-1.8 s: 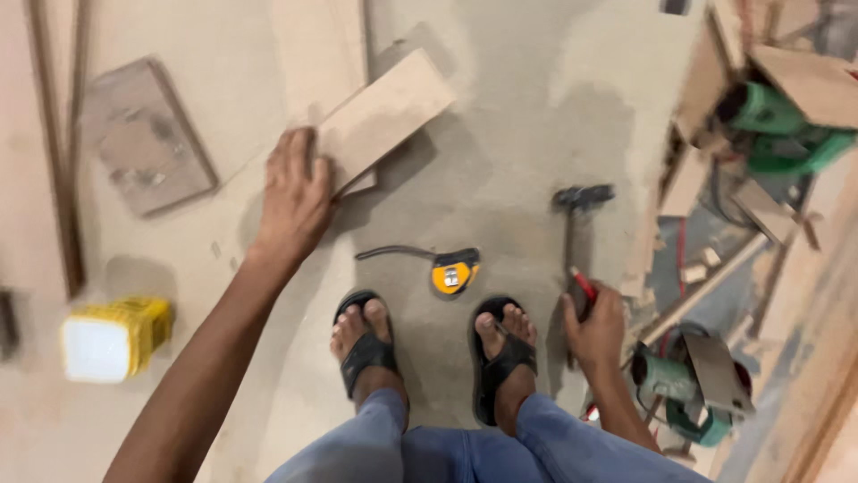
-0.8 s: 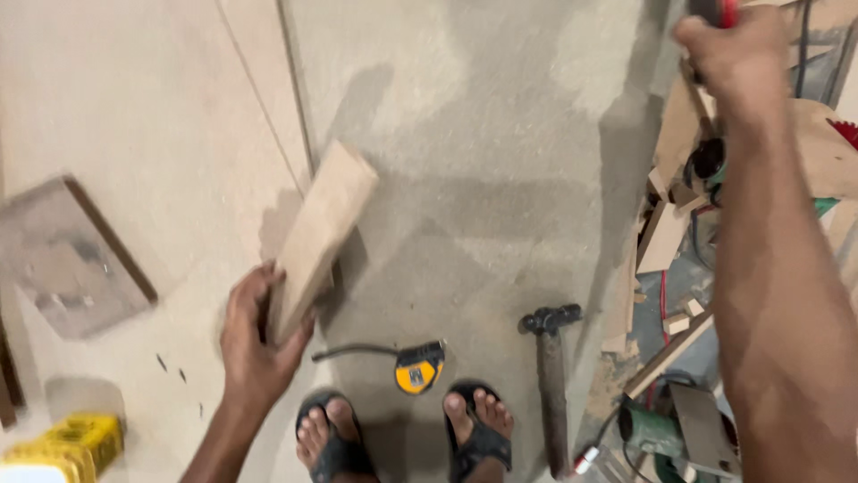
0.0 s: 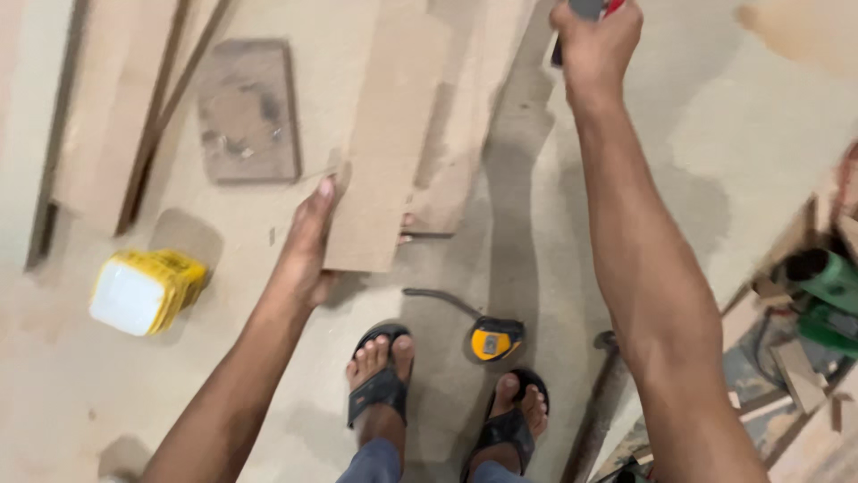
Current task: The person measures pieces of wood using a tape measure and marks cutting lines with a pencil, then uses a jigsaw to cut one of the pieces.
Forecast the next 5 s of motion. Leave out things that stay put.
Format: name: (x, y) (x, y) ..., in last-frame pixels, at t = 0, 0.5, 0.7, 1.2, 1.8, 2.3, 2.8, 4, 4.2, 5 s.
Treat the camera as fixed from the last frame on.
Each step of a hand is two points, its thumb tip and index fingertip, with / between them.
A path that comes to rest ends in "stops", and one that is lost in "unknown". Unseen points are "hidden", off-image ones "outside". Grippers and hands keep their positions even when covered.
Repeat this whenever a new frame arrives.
short rectangular wooden board: (382, 141) (545, 177) (634, 250) (596, 230) (556, 278) (470, 239) (462, 208) (455, 167) (456, 171) (471, 195)
red pencil: (613, 8) (686, 262) (632, 383) (645, 450) (630, 374) (541, 237) (522, 245) (538, 197) (538, 203) (523, 242)
hammer with wooden handle: (597, 396) (597, 396) (597, 400) (629, 453) (591, 412) stops
flat black metal ruler: (579, 13) (518, 85) (518, 85) (518, 85) (518, 85) hidden hidden hidden hidden hidden
left hand: (327, 182)/(376, 175) (483, 232)/(494, 209) (581, 253)/(555, 260) (594, 270)/(597, 270) (474, 267)/(495, 251) (414, 232)/(416, 217) (383, 249)/(397, 187) (372, 163)/(389, 139) (373, 166)/(390, 142) (395, 231)/(399, 158)
right hand: (559, 9)/(577, 15) (642, 272)/(685, 260) (592, 385)/(634, 377) (620, 445)/(649, 451) (593, 372)/(616, 362) (512, 254)/(526, 235) (525, 233)/(526, 215) (531, 187)/(536, 178) (530, 190)/(535, 183) (519, 235)/(522, 205)

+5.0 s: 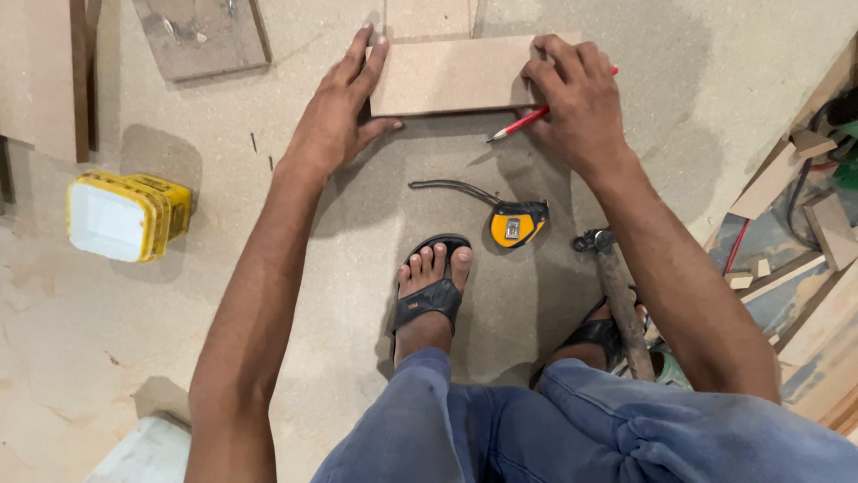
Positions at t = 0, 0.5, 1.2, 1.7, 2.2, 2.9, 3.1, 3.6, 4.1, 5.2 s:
short rectangular wooden board: (472, 75) (468, 76) (470, 77) (483, 104) (483, 149) (485, 162) (487, 166) (483, 169) (484, 172) (494, 164)
red pencil: (534, 118) (532, 117) (556, 94) (608, 82) (600, 169) (581, 206) (578, 212) (583, 204) (578, 205) (560, 202)
left hand: (394, 134)/(386, 44) (400, 131)/(384, 42) (408, 137)/(406, 58) (411, 129)/(397, 97) (424, 169)/(425, 172) (416, 166)/(412, 171) (416, 173)/(413, 171) (413, 177)/(409, 171) (412, 175)/(406, 171) (422, 182)/(416, 181)
right hand: (527, 114)/(529, 73) (516, 120)/(526, 68) (528, 103)/(547, 59) (615, 60)/(606, 24) (556, 152)/(560, 143) (533, 182)/(525, 167) (529, 185)/(524, 169) (537, 180)/(533, 165) (534, 179)/(532, 164) (500, 188)/(493, 176)

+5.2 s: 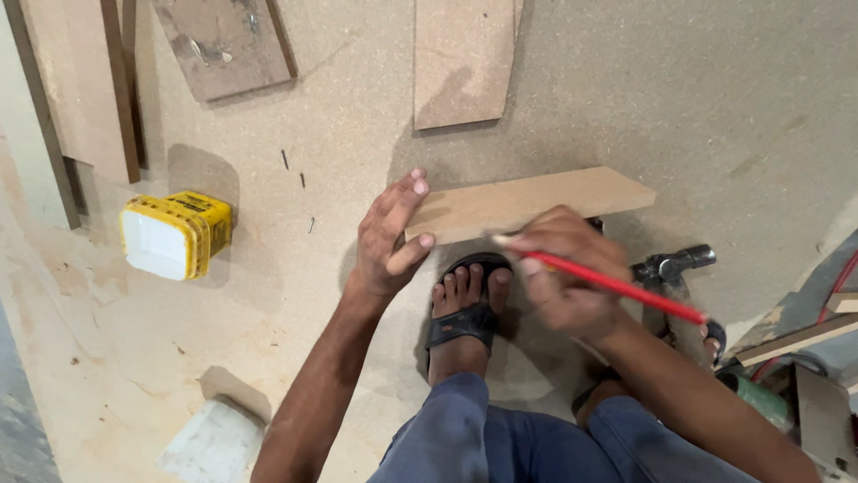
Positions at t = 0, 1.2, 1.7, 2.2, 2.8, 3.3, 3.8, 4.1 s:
short rectangular wooden board: (526, 204) (508, 190) (493, 103) (488, 79) (495, 96) stops
red pencil: (601, 279) (568, 257) (637, 90) (643, 68) (651, 92) stops
left hand: (441, 223)/(429, 234) (433, 199)/(413, 208) (430, 177)/(382, 98) (431, 165)/(383, 85) (437, 168)/(391, 90) (431, 167)/(387, 90) stops
right hand: (527, 252)/(516, 241) (529, 215)/(518, 189) (565, 93)/(604, 48) (599, 70)/(606, 56) (608, 95)/(619, 71) (603, 96)/(615, 74) (598, 88)/(616, 61) (602, 89)/(618, 65)

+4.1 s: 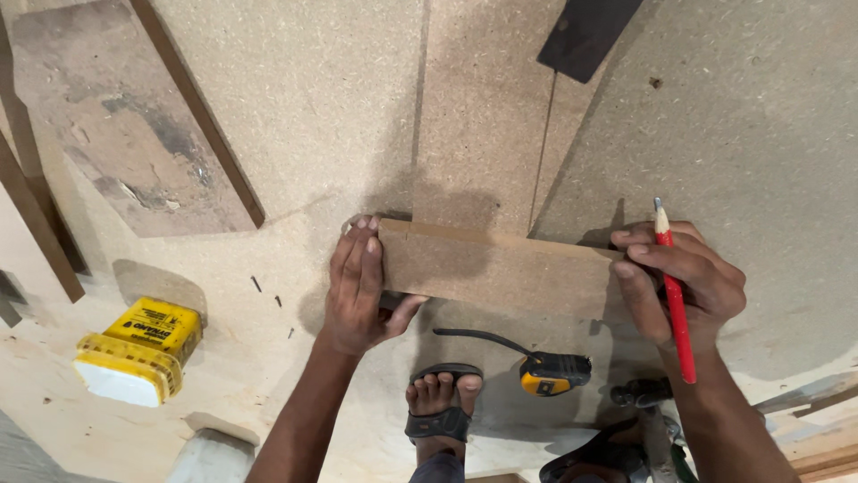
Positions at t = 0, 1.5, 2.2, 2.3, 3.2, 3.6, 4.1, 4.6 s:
short rectangular wooden board: (499, 270) (460, 314) (490, 333) (489, 346) (491, 361) (491, 361) (512, 320) (515, 325)
red pencil: (674, 293) (597, 302) (574, 338) (570, 346) (544, 372) (554, 328) (556, 295) (585, 319)
long wooden board with diagonal pencil line: (491, 115) (491, 115) (491, 115) (491, 115) (447, 118) (461, 111) (459, 86) (448, 128)
left hand: (429, 295)/(374, 242) (391, 268)/(331, 226) (412, 312)/(380, 283) (413, 314)/(369, 276) (350, 274)/(327, 241) (366, 278)/(350, 245) (371, 201)/(380, 178) (333, 265)/(369, 277)
right hand: (620, 256)/(642, 249) (531, 315)/(567, 261) (539, 328)/(556, 320) (531, 336)/(552, 322) (507, 355)/(503, 333) (514, 311)/(515, 293) (525, 314)/(526, 279) (541, 333)/(547, 290)

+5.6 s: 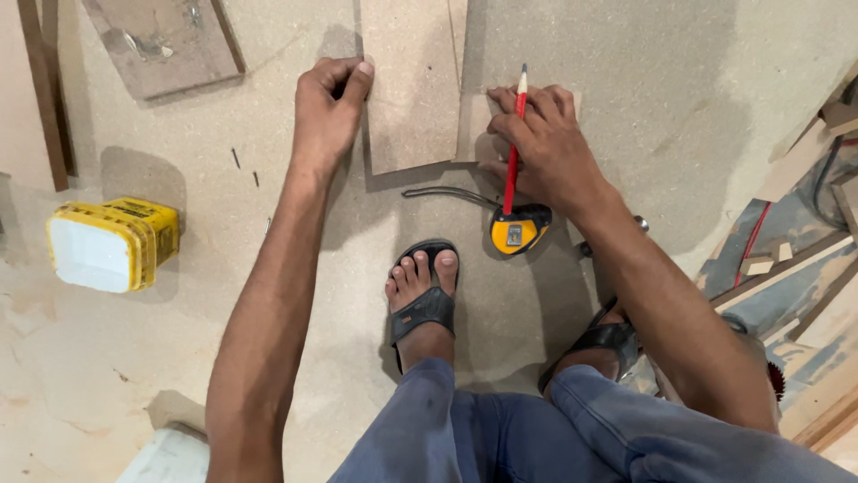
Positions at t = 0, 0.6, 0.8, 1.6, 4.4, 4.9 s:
short rectangular wooden board: (480, 130) (481, 171) (485, 195) (459, 114) hidden hidden
red pencil: (516, 141) (544, 161) (574, 170) (527, 89) hidden hidden
long wooden board with diagonal pencil line: (413, 83) (412, 83) (408, 80) (407, 44) hidden hidden
right hand: (490, 167)/(496, 129) (514, 203)/(514, 145) (534, 206)/(521, 172) (481, 113)/(487, 68) unknown

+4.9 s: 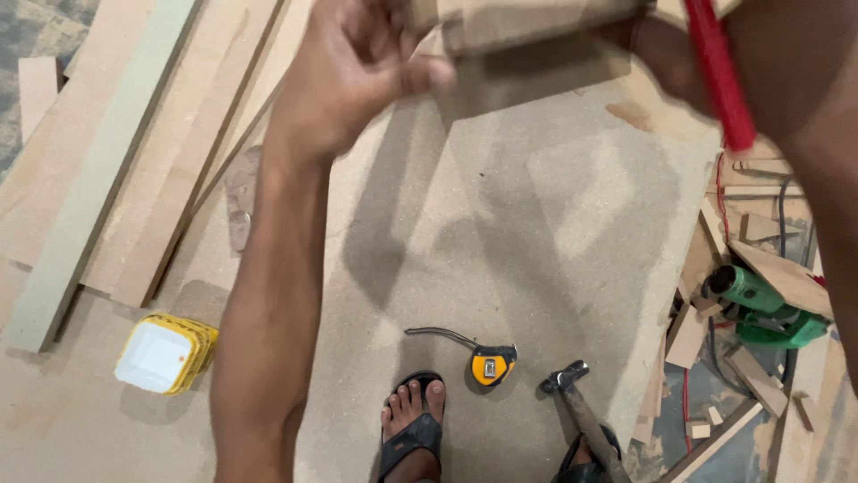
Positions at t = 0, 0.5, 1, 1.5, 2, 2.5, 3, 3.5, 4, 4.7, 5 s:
short rectangular wooden board: (536, 19) (589, 208) (537, 298) (489, 260) (491, 261) (492, 263) (486, 268) (492, 256) (495, 257) (527, 273) (569, 275)
red pencil: (717, 74) (610, 255) (534, 338) (481, 289) (484, 289) (482, 287) (506, 292) (506, 285) (503, 295) (585, 293) (635, 290)
long wooden board with diagonal pencil line: (487, 39) (499, 132) (492, 182) (471, 194) (470, 213) stops
left hand: (449, 87)/(439, 22) (510, 311)/(487, 228) (468, 365)/(462, 316) (431, 307)/(429, 267) (433, 307)/(432, 266) (435, 308)/(433, 267) (436, 318)/(435, 269) (440, 296)/(439, 264) (441, 297)/(443, 266) (479, 273)/(469, 263) (528, 235)/(506, 268)
right hand: (601, 94)/(623, 46) (559, 254)/(575, 227) (523, 328)/(514, 322) (477, 289)/(471, 278) (478, 285)/(471, 275) (476, 286)/(470, 272) (504, 304)/(499, 276) (473, 286)/(468, 277) (472, 289)/(467, 282) (557, 285)/(563, 262) (602, 285)/(617, 263)

